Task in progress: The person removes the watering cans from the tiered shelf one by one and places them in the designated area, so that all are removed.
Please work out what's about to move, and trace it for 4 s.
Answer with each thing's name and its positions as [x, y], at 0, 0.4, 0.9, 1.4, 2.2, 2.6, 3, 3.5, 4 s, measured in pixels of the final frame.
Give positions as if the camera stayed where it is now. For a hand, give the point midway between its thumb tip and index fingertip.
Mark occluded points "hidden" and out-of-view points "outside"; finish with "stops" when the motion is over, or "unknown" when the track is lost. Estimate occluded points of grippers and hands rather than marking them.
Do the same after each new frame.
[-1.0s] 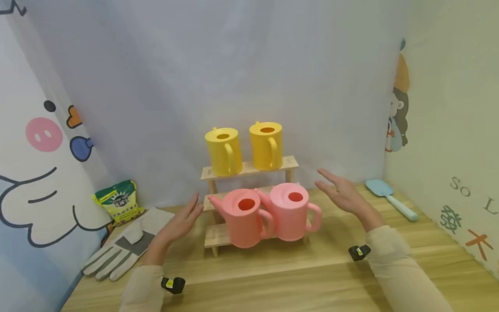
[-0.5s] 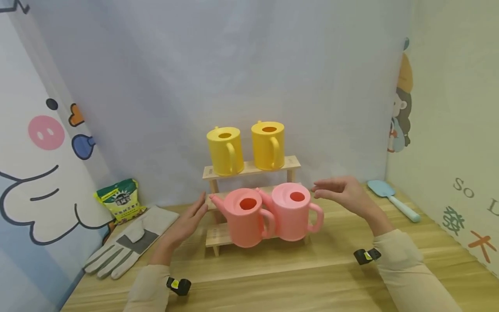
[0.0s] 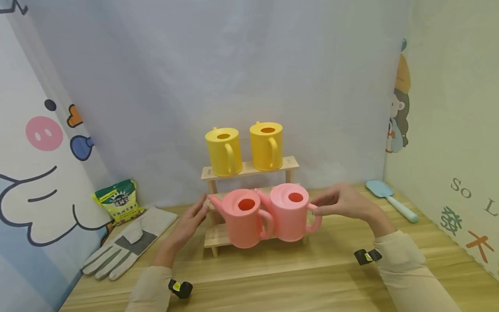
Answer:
light pink watering can: [290, 212] [290, 212] [290, 213] [291, 213] [297, 211] [302, 205] [311, 197] [321, 188] [332, 182]
right hand: [305, 207] [304, 214] [302, 209] [302, 204] [307, 197] [313, 191] [322, 185] [334, 178] [342, 173]

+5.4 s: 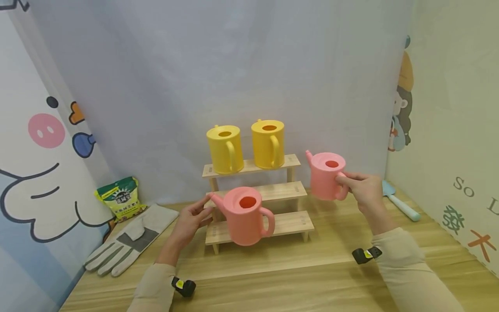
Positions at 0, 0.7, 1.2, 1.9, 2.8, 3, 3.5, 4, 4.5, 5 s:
light pink watering can: [327, 176] [317, 185] [314, 187] [311, 186] stops
right hand: [331, 174] [317, 185] [314, 188] [311, 189] [312, 188] [315, 186] [310, 174] [288, 184] [267, 202] [259, 207]

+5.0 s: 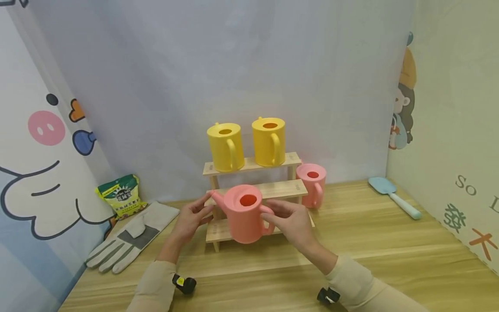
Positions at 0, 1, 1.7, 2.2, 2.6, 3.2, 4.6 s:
coral pink watering can: [245, 214] [244, 215] [245, 214] [246, 215] [246, 215] [246, 214] [265, 187]
right hand: [259, 206] [257, 207] [257, 205] [257, 207] [258, 206] [258, 205] [281, 182]

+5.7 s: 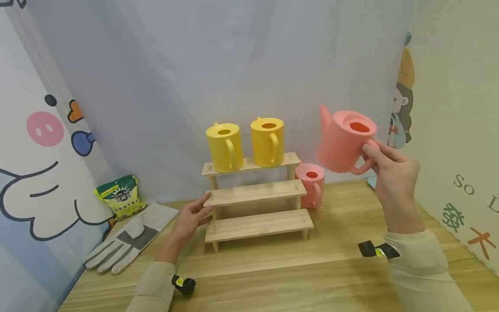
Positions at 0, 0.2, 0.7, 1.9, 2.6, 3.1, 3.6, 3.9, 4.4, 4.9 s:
coral pink watering can: [345, 142] [351, 147] [348, 162] [339, 181] stops
right hand: [357, 142] [356, 147] [349, 165] [339, 180] [337, 182] [337, 181] [337, 181] [337, 181] [338, 180] [347, 175]

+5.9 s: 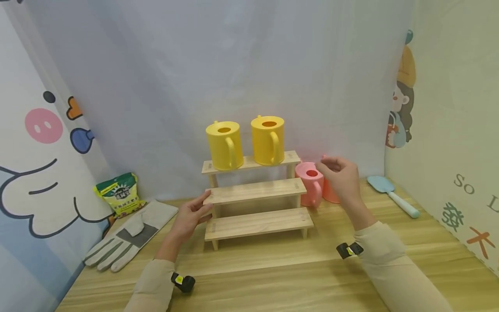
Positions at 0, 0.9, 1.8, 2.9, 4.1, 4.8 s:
yellow watering can: [267, 140] [267, 140] [266, 141] [267, 141] [277, 134] [317, 140]
right hand: [310, 162] [271, 145] [266, 137] [269, 138] [281, 132] [320, 138]

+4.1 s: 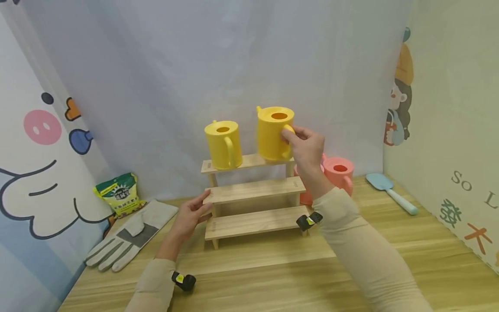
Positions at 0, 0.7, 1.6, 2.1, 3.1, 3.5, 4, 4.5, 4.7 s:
yellow watering can: [275, 133] [315, 139] [333, 168] [331, 179] [330, 199] [328, 205] [329, 208] [328, 213] [328, 212]
right hand: [279, 131] [318, 136] [336, 170] [337, 182] [334, 200] [334, 203] [334, 207] stops

